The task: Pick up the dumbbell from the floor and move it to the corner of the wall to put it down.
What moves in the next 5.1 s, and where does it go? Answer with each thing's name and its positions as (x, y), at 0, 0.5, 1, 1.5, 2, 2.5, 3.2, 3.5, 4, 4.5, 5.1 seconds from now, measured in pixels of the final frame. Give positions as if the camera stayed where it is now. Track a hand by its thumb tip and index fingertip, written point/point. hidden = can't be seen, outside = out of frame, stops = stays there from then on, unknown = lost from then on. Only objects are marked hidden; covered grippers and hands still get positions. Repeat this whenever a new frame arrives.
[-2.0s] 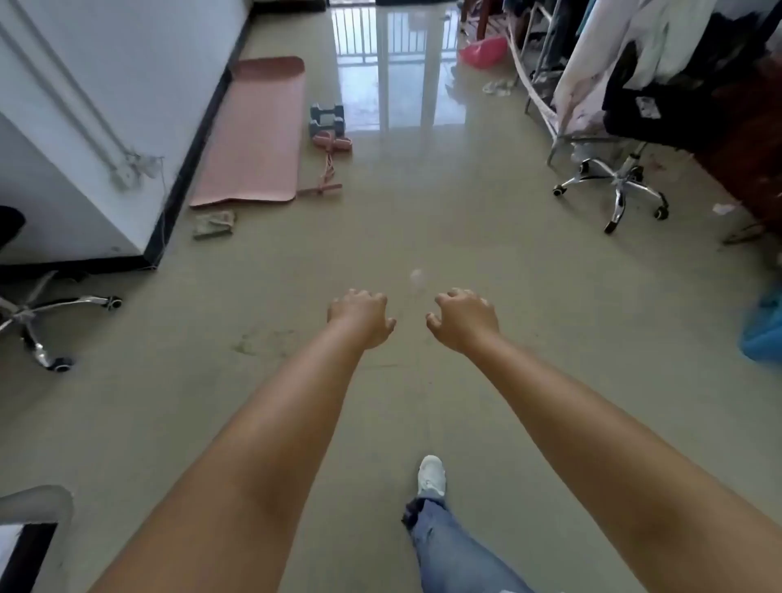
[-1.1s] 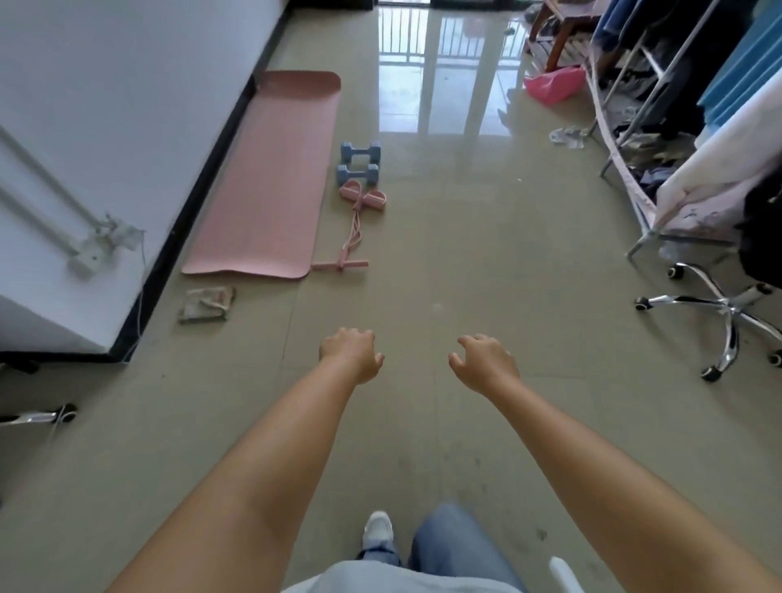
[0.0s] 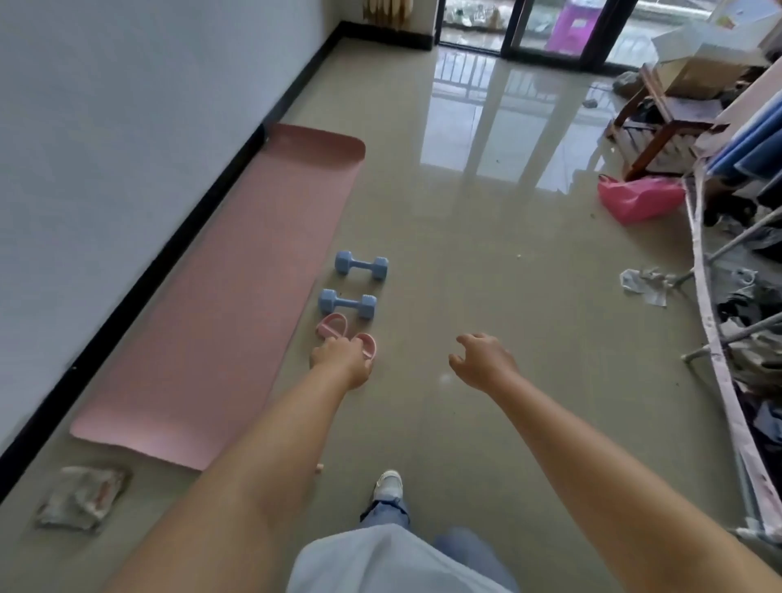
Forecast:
light blue dumbbell: (347, 303) (347, 303) (347, 303) (347, 303) (345, 305) (354, 302) (396, 211) (411, 165) (455, 95) (455, 47) (453, 4)
light blue dumbbell: (362, 264) (362, 264) (362, 264) (362, 264) (360, 266) (369, 265) (427, 185) (465, 148) (509, 93) (510, 47) outside
left hand: (368, 356)/(353, 348) (384, 242)/(369, 247) (359, 223)/(351, 235) (351, 249)/(353, 261) (347, 299)/(347, 311) (352, 298)/(345, 307) (397, 204)/(386, 211) (415, 157)/(403, 165) (461, 87)/(448, 92) (462, 41)/(450, 44) outside/(446, 2)
right hand: (452, 350)/(459, 337) (448, 222)/(445, 219) (392, 186)/(387, 190) (371, 221)/(369, 226) (359, 265)/(362, 266) (370, 268)/(368, 265) (415, 187)/(422, 186) (453, 149)/(462, 147) (497, 88)/(504, 93) (500, 42)/(505, 49) outside

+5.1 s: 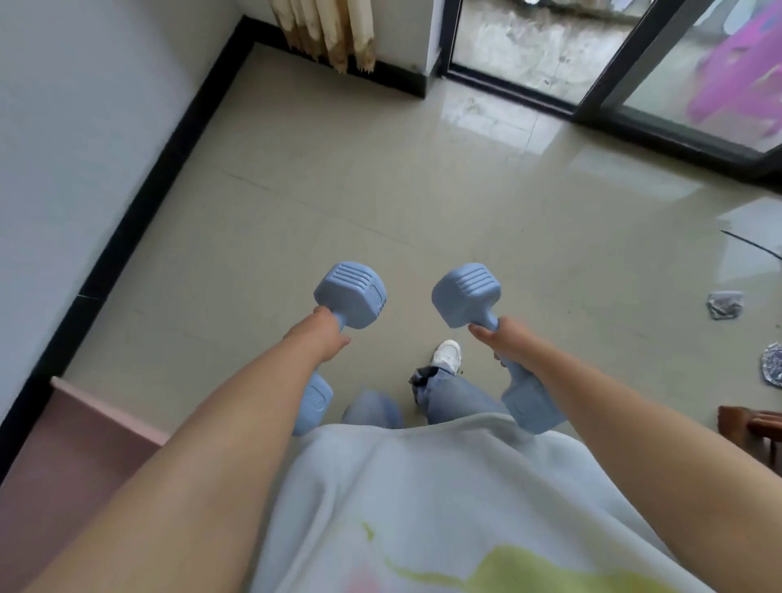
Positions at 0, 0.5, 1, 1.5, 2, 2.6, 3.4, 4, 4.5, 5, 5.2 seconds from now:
light blue dumbbell: (328, 345) (325, 179) (323, 64) (341, 117) (347, 124) (349, 135) (355, 128) (381, 121) stops
light blue dumbbell: (497, 345) (478, 139) (444, 45) (420, 102) (412, 109) (396, 100) (390, 93) stops
left hand: (346, 333)/(316, 311) (339, 161)/(312, 152) (335, 50)/(316, 48) (349, 111)/(346, 111) (355, 125)/(356, 118) (353, 132)/(359, 130) (358, 125)/(364, 124) (383, 116)/(387, 117) stops
right hand: (470, 325)/(491, 343) (454, 132)/(472, 141) (425, 40)/(440, 38) (407, 100)/(416, 96) (399, 108)/(405, 110) (384, 98)/(388, 91) (406, 86)/(409, 89) (421, 101)/(422, 94) (416, 98)/(421, 97) stops

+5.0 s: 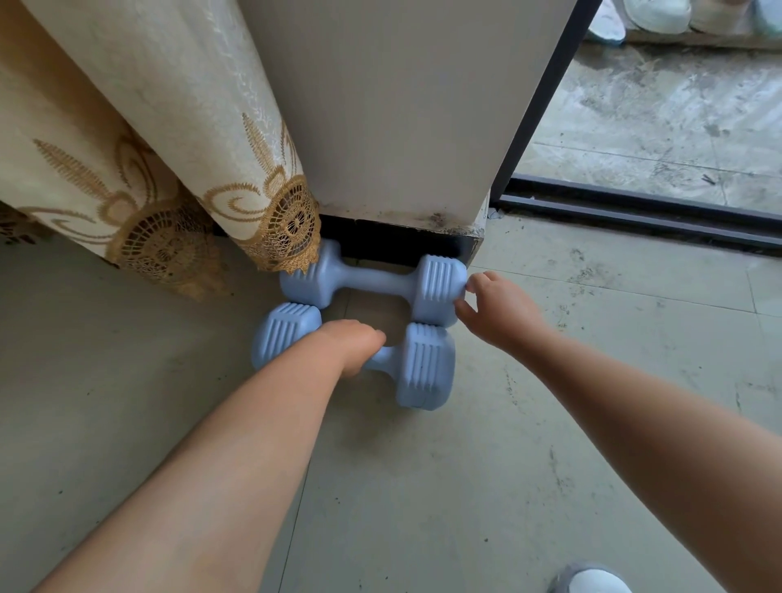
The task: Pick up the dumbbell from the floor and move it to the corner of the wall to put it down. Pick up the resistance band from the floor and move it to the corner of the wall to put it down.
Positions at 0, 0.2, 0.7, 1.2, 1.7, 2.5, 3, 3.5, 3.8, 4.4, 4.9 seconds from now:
light blue dumbbell: (354, 356) (357, 354) (314, 354) (314, 354) (314, 354) hidden hidden hidden hidden hidden hidden
light blue dumbbell: (374, 282) (376, 281) (328, 279) (328, 279) (328, 279) hidden hidden hidden hidden hidden hidden
left hand: (357, 357)/(367, 346) (358, 362)/(365, 341) (307, 354)/(297, 316) unknown
right hand: (457, 292)/(468, 291) (461, 283)/(468, 280) (408, 317)/(407, 270) unknown

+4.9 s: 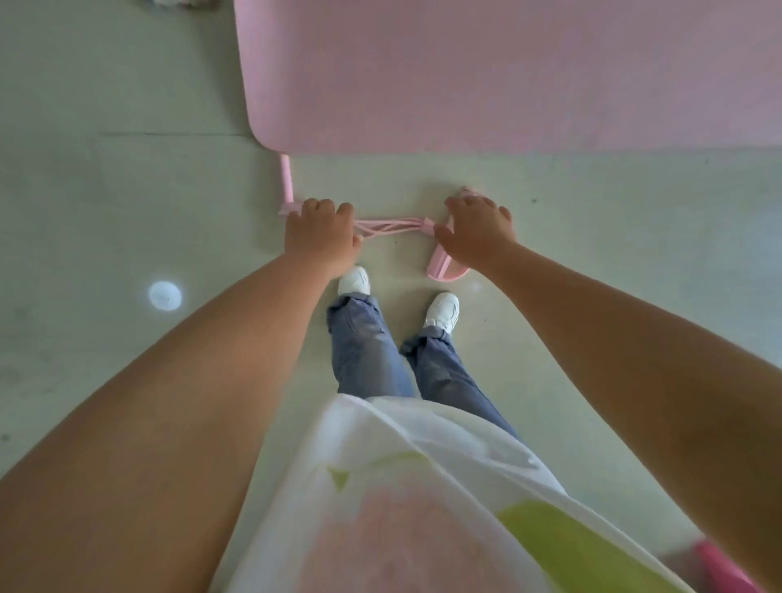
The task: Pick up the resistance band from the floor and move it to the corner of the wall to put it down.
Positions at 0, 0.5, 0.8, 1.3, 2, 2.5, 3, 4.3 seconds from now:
pink pedal resistance band: (389, 226) (389, 226) (389, 226) (379, 233) (464, 236) (676, 339) outside outside
left hand: (354, 227)/(338, 206) (317, 238)/(310, 226) (313, 245)/(317, 235) (315, 216)/(308, 217) (401, 236)/(402, 225) (624, 277)/(636, 266) outside outside
right hand: (439, 220)/(449, 204) (386, 231)/(395, 223) (405, 239)/(410, 225) (433, 233)/(437, 226) (489, 257)/(502, 259) (666, 401)/(666, 401) outside outside

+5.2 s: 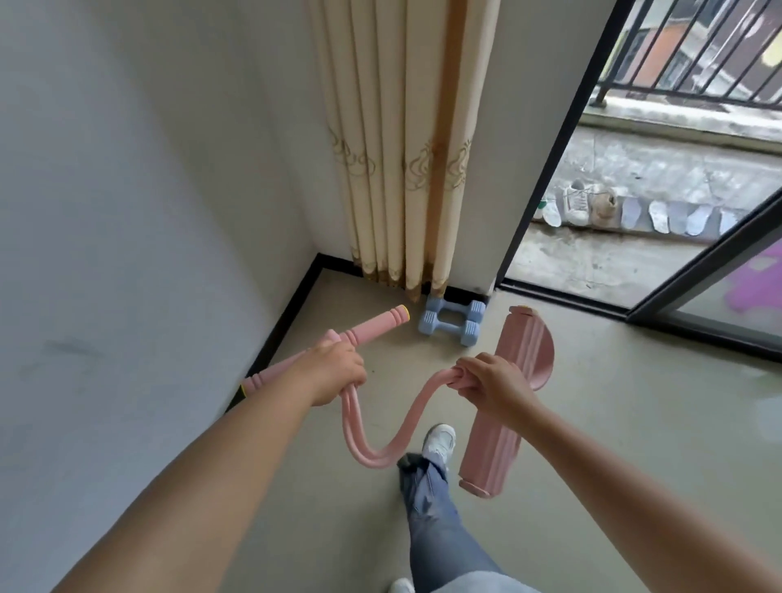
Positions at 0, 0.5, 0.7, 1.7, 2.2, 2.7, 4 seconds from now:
pink pedal resistance band: (403, 416) (403, 309) (402, 314) (397, 344) (398, 348) (394, 332) (394, 321)
left hand: (344, 372)/(362, 377) (374, 273)/(384, 283) (379, 279)/(386, 287) (386, 316)/(391, 305) (387, 313)/(385, 309) (393, 305)/(396, 303) (385, 303)/(383, 303)
right hand: (461, 388)/(457, 372) (434, 282)/(433, 276) (435, 294)/(437, 293) (410, 342)/(416, 341) (413, 348)/(414, 352) (402, 327)/(407, 325) (407, 317)/(408, 315)

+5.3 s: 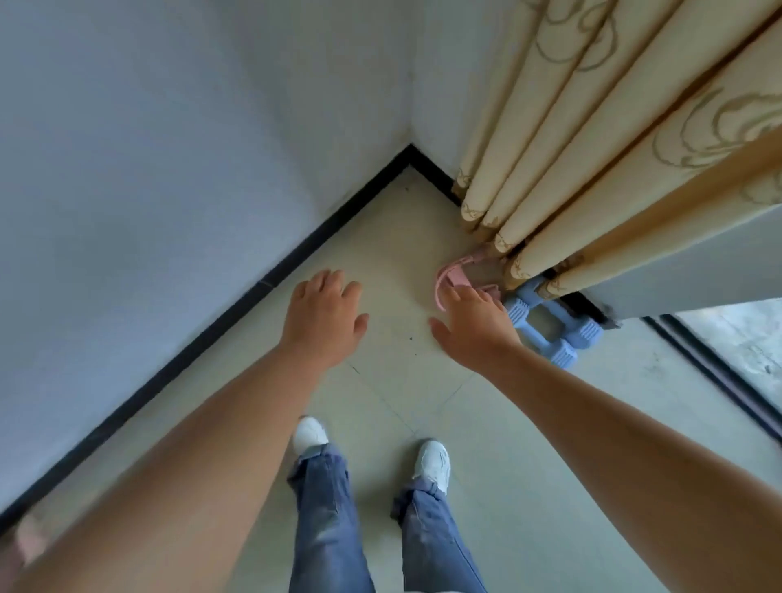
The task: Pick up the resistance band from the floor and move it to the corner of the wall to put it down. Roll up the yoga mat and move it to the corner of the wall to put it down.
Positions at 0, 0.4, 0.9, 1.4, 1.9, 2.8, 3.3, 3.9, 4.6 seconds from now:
pink yoga mat: (18, 550) (18, 550) (18, 550) (18, 550) (18, 550) (18, 550) (18, 550) outside outside
left hand: (365, 311)/(350, 287) outside outside unknown
right hand: (428, 316)/(437, 289) (94, 579)/(102, 516) outside unknown

